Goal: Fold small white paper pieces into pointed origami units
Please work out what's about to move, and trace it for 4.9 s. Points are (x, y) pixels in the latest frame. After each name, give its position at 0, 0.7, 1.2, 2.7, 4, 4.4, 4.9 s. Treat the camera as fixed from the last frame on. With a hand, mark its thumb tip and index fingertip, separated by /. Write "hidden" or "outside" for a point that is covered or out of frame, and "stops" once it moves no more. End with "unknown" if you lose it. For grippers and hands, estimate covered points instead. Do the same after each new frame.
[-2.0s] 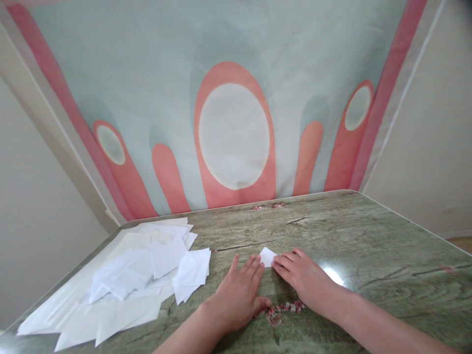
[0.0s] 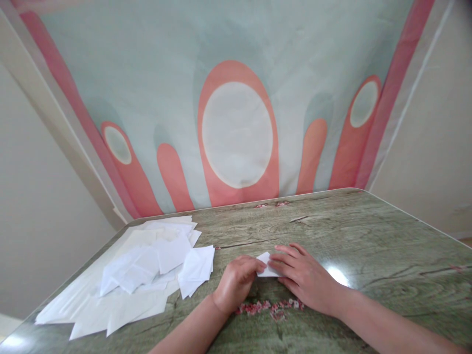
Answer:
left hand: (257, 269)/(266, 275) (264, 279)/(269, 274) (259, 275)/(257, 278) (259, 274)/(256, 282) (275, 269)/(283, 268) (276, 269)/(286, 270) (279, 259)/(281, 255)
right hand: (283, 277)/(268, 266) (286, 276)/(272, 269) (282, 269)/(285, 274) (281, 270)/(290, 275) (280, 262)/(282, 263) (281, 262)/(283, 265) (281, 260)/(287, 265)

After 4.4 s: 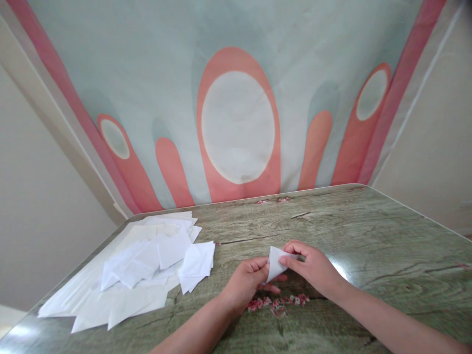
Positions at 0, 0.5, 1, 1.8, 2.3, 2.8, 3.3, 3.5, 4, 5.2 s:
small folded white paper: (277, 263) (276, 263) (279, 263) (280, 259) (289, 253) (293, 255) (295, 256) (295, 257) (275, 238) (277, 240)
left hand: (277, 265)/(287, 267) (280, 255)/(283, 251) (282, 254)/(283, 250) (278, 247)/(278, 248) (282, 256)/(280, 261) (286, 258)/(283, 265) (288, 261)/(285, 267) (288, 259)/(285, 266) (273, 243)/(269, 251) (274, 245)/(269, 250)
right hand: (282, 258)/(284, 262) (282, 257)/(288, 262) (284, 255)/(290, 260) (283, 253)/(285, 243) (287, 245)/(284, 248) (290, 241)/(284, 246) (291, 238)/(284, 241) (292, 237)/(284, 240) (288, 243)/(280, 240) (286, 246)/(281, 250)

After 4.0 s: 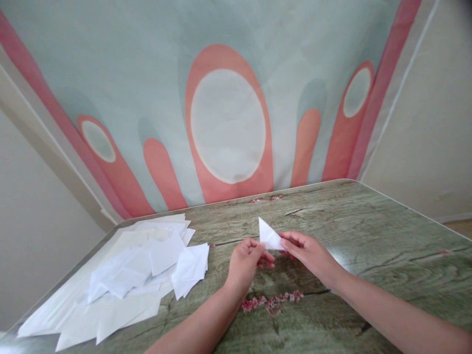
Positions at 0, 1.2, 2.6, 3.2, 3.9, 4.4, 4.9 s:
small folded white paper: (268, 237) (271, 239) (265, 268) stops
left hand: (266, 243)/(263, 250) (268, 244)/(263, 250) (262, 266)/(257, 269) (257, 261)/(260, 259) (265, 277)/(267, 271) (266, 286)/(265, 265) (265, 292)/(264, 264)
right hand: (281, 242)/(273, 239) (279, 245)/(275, 249) (286, 245)/(275, 244) (279, 272)/(265, 271) (282, 282)/(264, 273) (284, 290)/(265, 281) (292, 270)/(275, 264)

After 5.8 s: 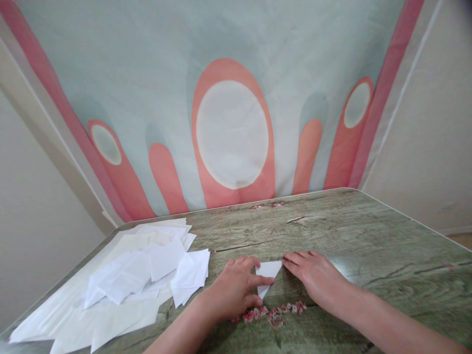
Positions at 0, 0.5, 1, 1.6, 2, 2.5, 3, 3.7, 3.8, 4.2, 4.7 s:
small folded white paper: (267, 273) (266, 275) (272, 278) (274, 284) (271, 273) (271, 267) (269, 267) (273, 271) (274, 272) (280, 289) (280, 302)
left hand: (263, 309)/(276, 283) (248, 301)/(252, 304) (267, 294)/(270, 276) (273, 318)/(277, 278) (269, 299)/(272, 279) (264, 276)/(264, 280) (260, 270)/(255, 275) (270, 278)/(269, 273) (271, 282)/(270, 276) (274, 294)/(275, 281) (274, 306)/(272, 296)
right hand: (299, 269)/(283, 265) (298, 266)/(282, 262) (288, 272)/(273, 263) (290, 282)/(277, 282) (290, 277)/(277, 276) (282, 272)/(282, 276) (280, 265)/(292, 275) (283, 269)/(279, 259) (285, 273)/(277, 262) (290, 292)/(289, 283) (295, 299)/(290, 297)

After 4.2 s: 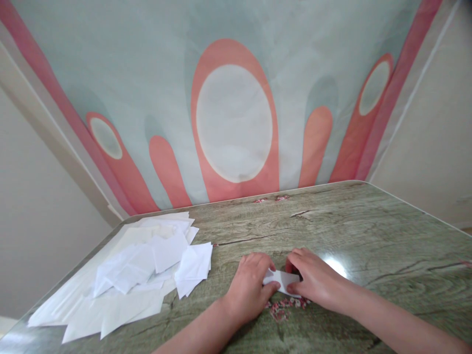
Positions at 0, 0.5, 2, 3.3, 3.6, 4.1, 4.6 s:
small folded white paper: (282, 282) (282, 295) (267, 256) (271, 260) (271, 261) (273, 267) (275, 267)
left hand: (277, 288)/(277, 275) (277, 300)/(275, 290) (265, 256)/(268, 257) (264, 264)/(256, 258) (264, 265)/(261, 267) (265, 267)/(261, 273) (264, 261)/(260, 269)
right hand: (293, 285)/(291, 277) (297, 293)/(292, 291) (283, 253)/(278, 256) (283, 256)/(276, 247) (283, 259)/(275, 251) (279, 264)/(282, 267) (282, 259)/(286, 266)

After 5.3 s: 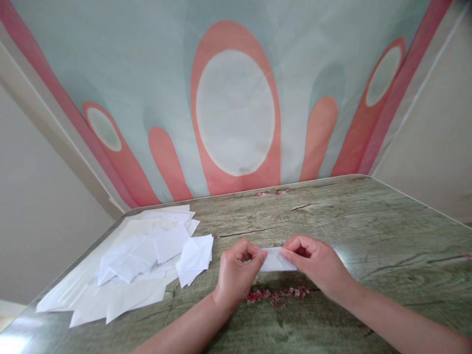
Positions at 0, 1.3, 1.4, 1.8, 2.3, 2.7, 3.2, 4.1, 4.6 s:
left hand: (265, 252)/(258, 262) (262, 261)/(267, 260) (262, 261)/(269, 262) (264, 279)/(269, 282) (263, 289)/(275, 284) (254, 289)/(271, 282) (246, 292)/(264, 286) (265, 272)/(265, 267) (261, 252)/(259, 255)
right hand: (283, 251)/(287, 259) (283, 257)/(281, 264) (282, 257)/(281, 264) (280, 274)/(276, 280) (282, 281)/(281, 289) (292, 275)/(291, 287) (298, 268)/(297, 285) (283, 269)/(284, 270) (287, 245)/(278, 243)

